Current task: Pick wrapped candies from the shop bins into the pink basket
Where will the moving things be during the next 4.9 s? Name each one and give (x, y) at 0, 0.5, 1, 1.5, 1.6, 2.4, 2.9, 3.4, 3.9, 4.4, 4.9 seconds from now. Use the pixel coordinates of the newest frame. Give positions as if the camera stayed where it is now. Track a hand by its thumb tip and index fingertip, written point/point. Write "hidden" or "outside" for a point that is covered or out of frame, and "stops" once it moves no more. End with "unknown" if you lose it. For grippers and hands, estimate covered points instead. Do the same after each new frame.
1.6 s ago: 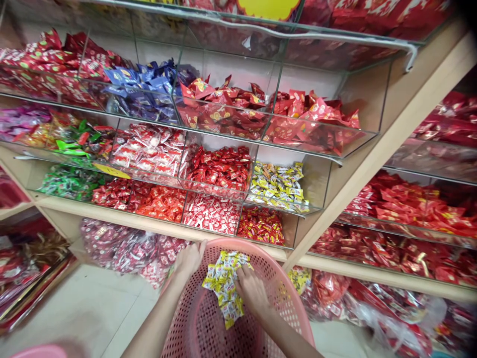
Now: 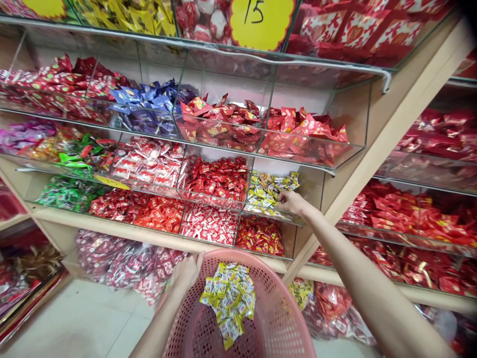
right hand: (276, 208)/(277, 202) (278, 198)/(278, 201) (275, 207)/(277, 203) (279, 199)/(277, 200) (279, 197)/(278, 200) (276, 207)/(278, 202) (277, 200)/(278, 202) (279, 201)/(278, 201) (278, 201)/(279, 203) (281, 197)/(280, 200) (285, 201)/(282, 205)

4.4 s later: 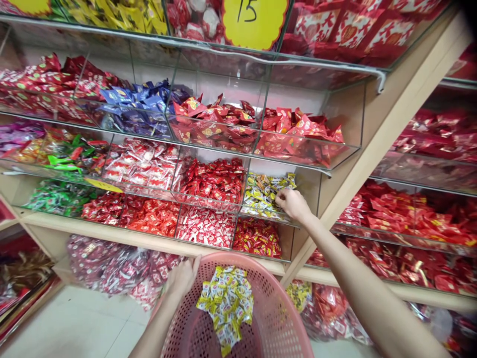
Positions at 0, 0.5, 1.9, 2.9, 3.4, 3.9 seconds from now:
yellow and white wrapped candy: (278, 199) (278, 198) (244, 295) (243, 292) hidden hidden
right hand: (278, 199)/(277, 202) (282, 203)/(279, 207) (246, 294)/(249, 305) (243, 288)/(251, 305) (275, 198)/(276, 197) (276, 207)/(274, 205)

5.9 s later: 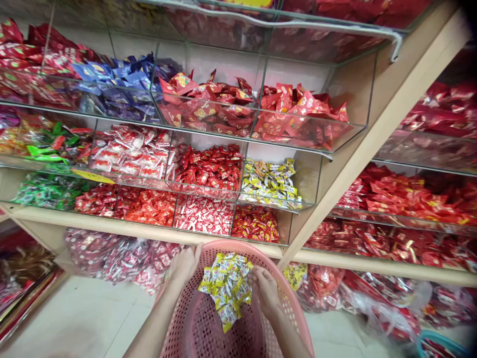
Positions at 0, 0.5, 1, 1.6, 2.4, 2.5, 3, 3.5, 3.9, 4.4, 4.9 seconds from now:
pink perforated plastic basket: (235, 309) (235, 311) (235, 310) (235, 304) (235, 301) (235, 300) (235, 297) (236, 298) (235, 298) (235, 305) (235, 306)
yellow and white wrapped candy: hidden hidden hidden hidden hidden hidden hidden hidden (284, 186) (285, 192) (250, 266)
right hand: (254, 268)/(255, 269) (253, 271)/(254, 274) (249, 273)/(251, 277) (245, 275)/(248, 282) (250, 267)/(255, 276) (253, 259)/(256, 267) (281, 187)/(280, 182) (283, 192)/(284, 187) (284, 194)/(283, 189) (281, 198)/(284, 192) (252, 269)/(252, 265)

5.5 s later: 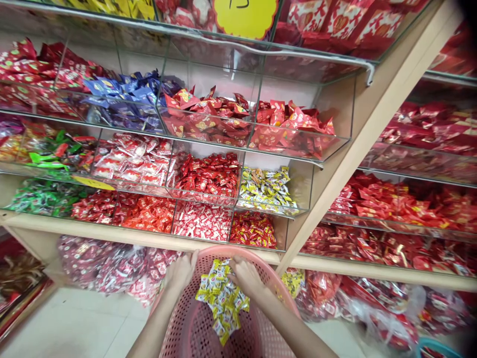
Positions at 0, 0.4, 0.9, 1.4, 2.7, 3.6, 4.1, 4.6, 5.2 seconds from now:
yellow and white wrapped candy: hidden hidden hidden (274, 191) (246, 237) (234, 259) stops
right hand: (231, 275)/(231, 270) (234, 273)/(232, 267) (263, 197)/(263, 196) (276, 196)/(275, 194) (253, 226)/(252, 230) (238, 256)/(241, 261) (241, 255)/(245, 263) (268, 189)/(272, 193) (271, 195)/(275, 196)

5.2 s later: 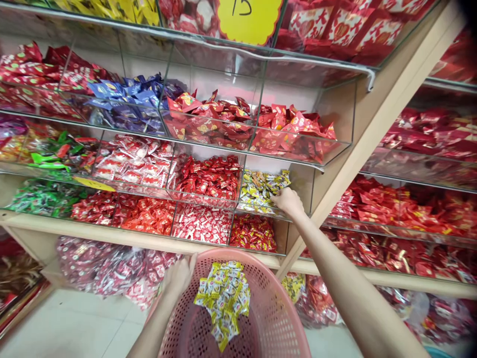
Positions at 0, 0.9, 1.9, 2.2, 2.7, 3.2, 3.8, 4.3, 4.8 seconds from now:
yellow and white wrapped candy: (273, 201) (239, 234) (230, 267) (229, 267) (230, 271) (232, 270) (229, 272) (230, 272) hidden
right hand: (272, 198)/(275, 199) (255, 231)/(253, 236) (239, 267)/(240, 272) (236, 268)/(237, 272) (235, 270)/(239, 276) (239, 268)/(241, 275) (231, 276)/(231, 273) (235, 276)/(233, 276) (234, 269)/(231, 265)

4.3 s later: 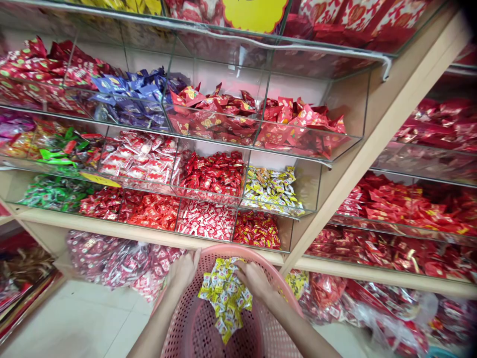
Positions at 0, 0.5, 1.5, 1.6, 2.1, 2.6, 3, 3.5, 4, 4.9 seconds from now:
yellow and white wrapped candy: hidden hidden (268, 197) (268, 196) (265, 194) (263, 237) (252, 280) (248, 280) (247, 282) (246, 278)
right hand: (238, 271)/(236, 272) (238, 265)/(234, 261) (265, 199)/(270, 201) (266, 199)/(270, 201) (269, 192)/(270, 194) (272, 236)/(272, 238) (257, 277)/(260, 283) (254, 279)/(255, 282) (253, 279)/(253, 282) (251, 269)/(257, 282)

